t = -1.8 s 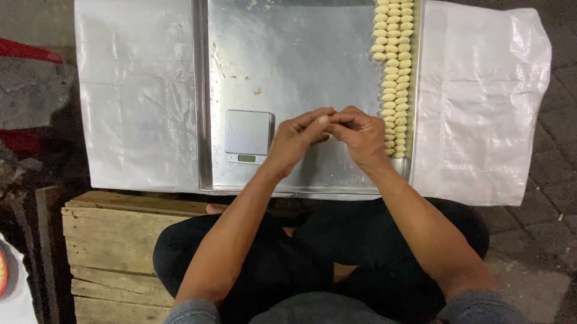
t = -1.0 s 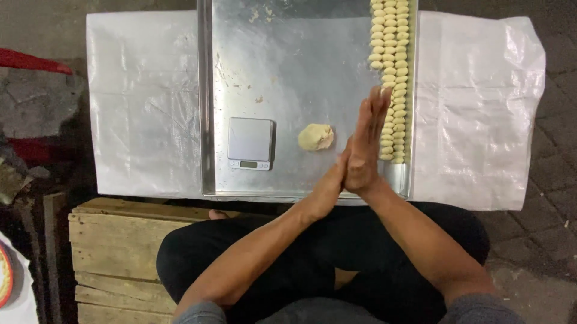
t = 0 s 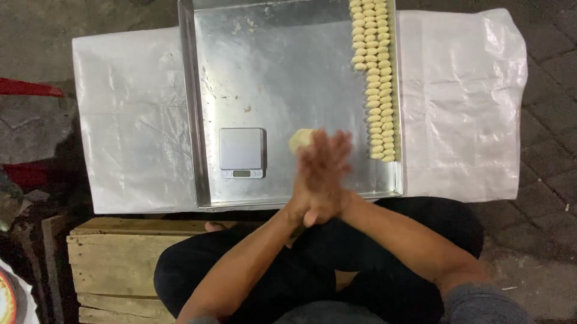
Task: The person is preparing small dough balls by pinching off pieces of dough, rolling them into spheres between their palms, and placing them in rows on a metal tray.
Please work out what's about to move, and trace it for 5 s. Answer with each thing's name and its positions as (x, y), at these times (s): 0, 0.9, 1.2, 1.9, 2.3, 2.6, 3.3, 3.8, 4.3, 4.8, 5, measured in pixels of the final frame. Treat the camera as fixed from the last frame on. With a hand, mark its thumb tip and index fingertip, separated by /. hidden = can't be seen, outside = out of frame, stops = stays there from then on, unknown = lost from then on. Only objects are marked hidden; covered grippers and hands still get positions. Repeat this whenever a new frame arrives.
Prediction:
small oval dough piece: hidden hidden hidden hidden (318, 161) (296, 149) (360, 73) stops
left hand: (305, 232)/(302, 148) (286, 131)/(316, 104) (285, 124)/(314, 102) (314, 145)/(318, 147) (299, 127)/(329, 120) (272, 117)/(307, 106) (271, 116)/(293, 110) (288, 120)/(292, 111) (303, 157)/(301, 133) (309, 153)/(312, 131) (310, 152)/(312, 131)
right hand: (296, 192)/(310, 137) (298, 197)/(295, 137) (300, 194)/(305, 127) (321, 142)/(326, 99) (357, 135)/(337, 88) (294, 156)/(292, 145) (364, 77)/(362, 71) (365, 85)/(368, 73) (308, 151)/(310, 135) (313, 147)/(314, 141) (316, 147)/(317, 139)

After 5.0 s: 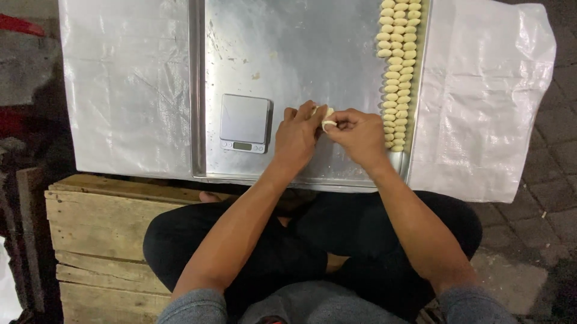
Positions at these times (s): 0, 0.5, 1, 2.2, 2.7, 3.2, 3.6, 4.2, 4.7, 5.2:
small oval dough piece: (329, 123) (324, 112) (248, 110) (325, 116) (326, 107) (327, 116) hidden hidden hidden hidden
left hand: (318, 131)/(323, 109) (332, 118)/(326, 104) (237, 109)/(239, 103) (325, 123)/(330, 103) (326, 110)/(326, 108) (329, 100)/(336, 116) (346, 126)/(364, 127) (338, 176)/(360, 119) (314, 137)/(340, 90) (333, 135)/(351, 129)
right hand: (327, 127)/(329, 119) (328, 116)/(332, 96) (331, 109)/(334, 100) (330, 115)/(331, 119) (329, 111)/(330, 103) (325, 118)/(327, 110) (349, 146)/(357, 80) (317, 126)/(341, 79) (315, 177)/(342, 102) (335, 169)/(359, 93)

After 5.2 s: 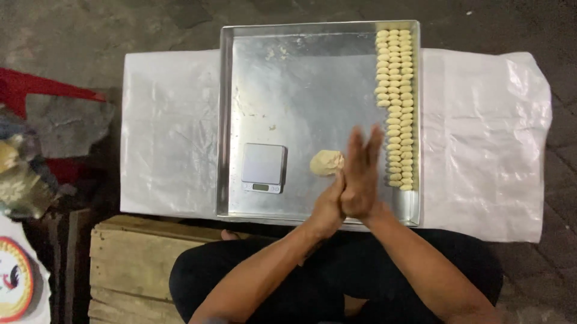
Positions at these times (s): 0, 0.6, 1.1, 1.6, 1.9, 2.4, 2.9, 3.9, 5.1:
left hand: (337, 176)/(354, 170) (342, 176)/(348, 156) (322, 158)/(337, 172) (341, 171)/(360, 177) (333, 163)/(355, 162) (327, 164)/(352, 163) (333, 151)/(349, 147) (328, 166)/(340, 144) (282, 137)/(316, 124)
right hand: (335, 205)/(350, 141) (327, 197)/(339, 143) (322, 223)/(332, 158) (332, 218)/(333, 154) (331, 200)/(340, 152) (338, 205)/(341, 148) (344, 192)/(352, 137) (359, 187)/(361, 134) (301, 178)/(307, 163)

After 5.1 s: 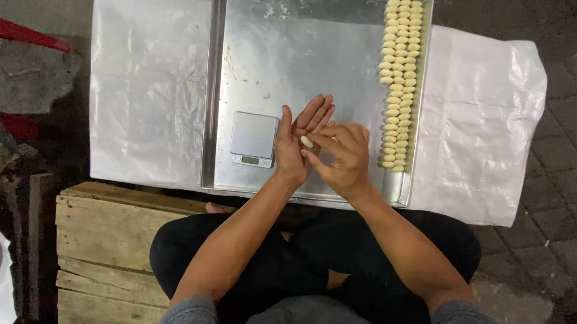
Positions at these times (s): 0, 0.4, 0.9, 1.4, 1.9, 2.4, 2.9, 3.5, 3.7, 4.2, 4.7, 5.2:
small oval dough piece: (307, 141) (368, 98) (381, 85) stops
small oval dough piece: hidden hidden hidden hidden hidden hidden (337, 146) (330, 140) (330, 141) (331, 141) (328, 150) (330, 127)
left hand: (282, 107)/(320, 95) (298, 111)/(314, 102) (304, 108)/(319, 106) (313, 111)/(315, 103) (323, 156)/(316, 132) (324, 163)/(323, 137) (324, 163)/(328, 138) (316, 152)/(320, 131) (316, 152)/(322, 132) (316, 151)/(323, 130) (317, 147)/(322, 127) (326, 130)/(327, 121)
right hand: (301, 153)/(308, 137) (365, 108)/(368, 98) (383, 86)/(387, 85) (378, 94)/(385, 84) (345, 147)/(347, 135) (335, 145)/(336, 134) (329, 148)/(331, 143) (330, 146)/(324, 135) (327, 145)/(324, 137) (325, 146)/(325, 137) (326, 154)/(327, 146) (331, 132)/(338, 122)

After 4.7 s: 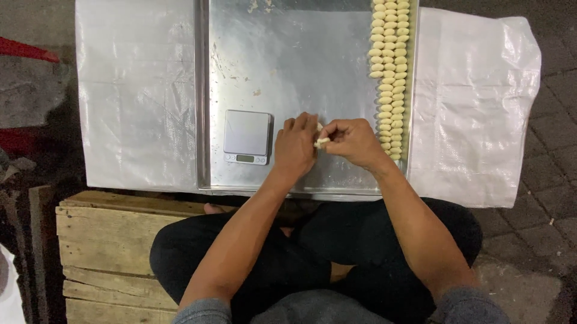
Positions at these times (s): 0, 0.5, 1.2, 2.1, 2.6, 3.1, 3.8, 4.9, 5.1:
small oval dough piece: (322, 142) (323, 119) (254, 127) (324, 123) (326, 121) (326, 119) (324, 119) hidden hidden
left hand: (311, 140)/(315, 119) (318, 122)/(319, 112) (250, 129)/(246, 125) (319, 119)/(319, 116) (326, 127)/(326, 113) (328, 124)/(324, 115) (323, 106)/(332, 112) (336, 197)/(366, 200) (328, 260)/(357, 273)
right hand: (320, 146)/(321, 138) (324, 123)/(330, 113) (324, 124)/(326, 120) (324, 128)/(328, 111) (331, 119)/(331, 118) (330, 117)/(331, 117) (323, 121)/(328, 116) (308, 290)/(329, 213) outside/(355, 281)

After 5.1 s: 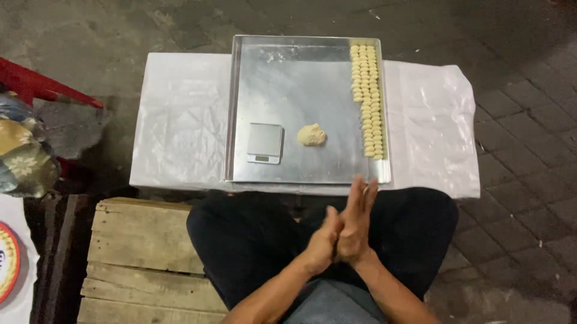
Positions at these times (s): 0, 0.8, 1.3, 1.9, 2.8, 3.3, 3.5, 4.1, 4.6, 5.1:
left hand: (331, 205)/(354, 219) (311, 315)/(306, 259) (325, 205)/(356, 207) (339, 157)/(371, 154) (313, 147)/(344, 139) (317, 155)/(342, 150) (319, 153)/(343, 148) (327, 165)/(345, 164) (333, 154)/(348, 152) (329, 160)/(340, 168)
right hand: (340, 235)/(349, 188) (329, 294)/(338, 246) (326, 261)/(335, 214) (330, 186)/(346, 146) (313, 189)/(318, 147) (326, 168)/(338, 131) (316, 173)/(332, 133) (317, 178)/(325, 135) (322, 173)/(338, 132) (338, 159)/(344, 127)

